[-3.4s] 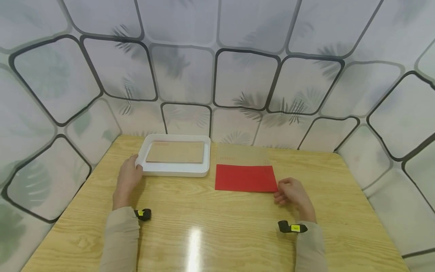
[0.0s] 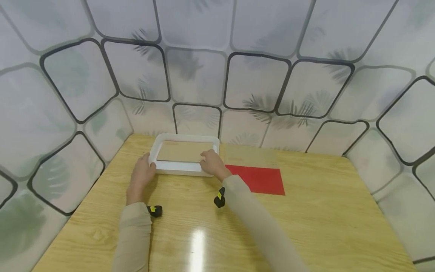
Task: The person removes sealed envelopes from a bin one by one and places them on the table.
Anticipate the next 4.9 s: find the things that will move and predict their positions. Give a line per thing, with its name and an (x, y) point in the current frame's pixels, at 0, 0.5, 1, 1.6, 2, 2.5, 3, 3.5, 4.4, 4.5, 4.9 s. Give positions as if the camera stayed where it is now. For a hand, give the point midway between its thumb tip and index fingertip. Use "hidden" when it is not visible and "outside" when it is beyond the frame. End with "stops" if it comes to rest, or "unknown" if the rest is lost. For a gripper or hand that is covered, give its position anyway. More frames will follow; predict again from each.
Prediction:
brown paper envelope: (186, 152) (186, 153) (185, 154) (185, 155) (184, 154) (186, 155) (185, 151) (185, 149) (188, 152) (190, 152) (199, 145)
right hand: (201, 158) (199, 164) (202, 161) (204, 164) (204, 163) (205, 166) (205, 162) (205, 154) (211, 154) (213, 153) (227, 149)

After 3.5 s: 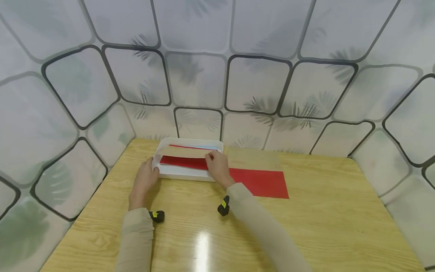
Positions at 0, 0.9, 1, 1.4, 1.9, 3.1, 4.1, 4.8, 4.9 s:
brown paper envelope: (186, 153) (190, 155) (192, 155) (200, 148) (225, 148) (259, 192) (259, 193) stops
right hand: (207, 158) (213, 157) (215, 156) (229, 152) (254, 155) (291, 198) stops

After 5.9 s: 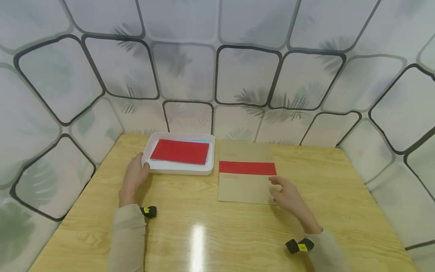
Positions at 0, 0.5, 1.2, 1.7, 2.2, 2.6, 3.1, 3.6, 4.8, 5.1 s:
red envelope: (180, 152) (180, 152) (180, 152) (180, 152) (177, 151) (175, 150) (181, 149) (184, 153) (236, 139) (263, 140)
right hand: (269, 183) (222, 164) (201, 163) (201, 164) (202, 161) (195, 151) (204, 145) (208, 149) (266, 142) (293, 146)

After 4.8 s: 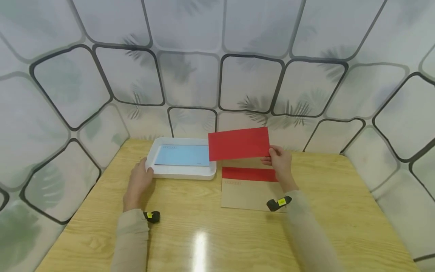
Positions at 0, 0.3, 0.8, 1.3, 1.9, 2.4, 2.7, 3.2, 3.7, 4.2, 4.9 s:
red envelope: (239, 144) (266, 146) (295, 148) (310, 153) (313, 164) (310, 164) stops
right hand: (269, 147) (296, 152) (325, 157) (339, 165) (343, 170) (340, 169) (340, 170) (340, 174) (331, 172) (325, 172) (313, 169)

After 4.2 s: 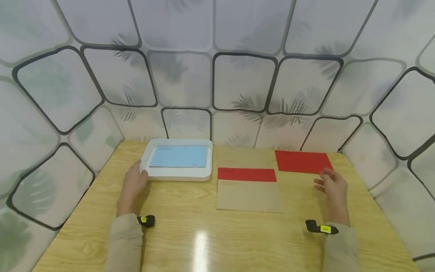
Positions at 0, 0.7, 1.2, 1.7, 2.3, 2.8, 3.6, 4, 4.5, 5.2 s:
right hand: (321, 171) (310, 169) (293, 167) (271, 167) (247, 164) (224, 164) (199, 166) (195, 166) (197, 166) (199, 168)

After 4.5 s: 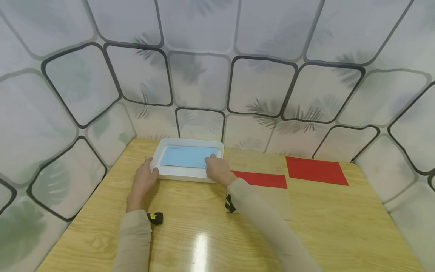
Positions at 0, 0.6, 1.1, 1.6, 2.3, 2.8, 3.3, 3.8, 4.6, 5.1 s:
right hand: (208, 167) (209, 170) (210, 168) (209, 168) (210, 171) (210, 171) (209, 168) (212, 155) (208, 160) (213, 157)

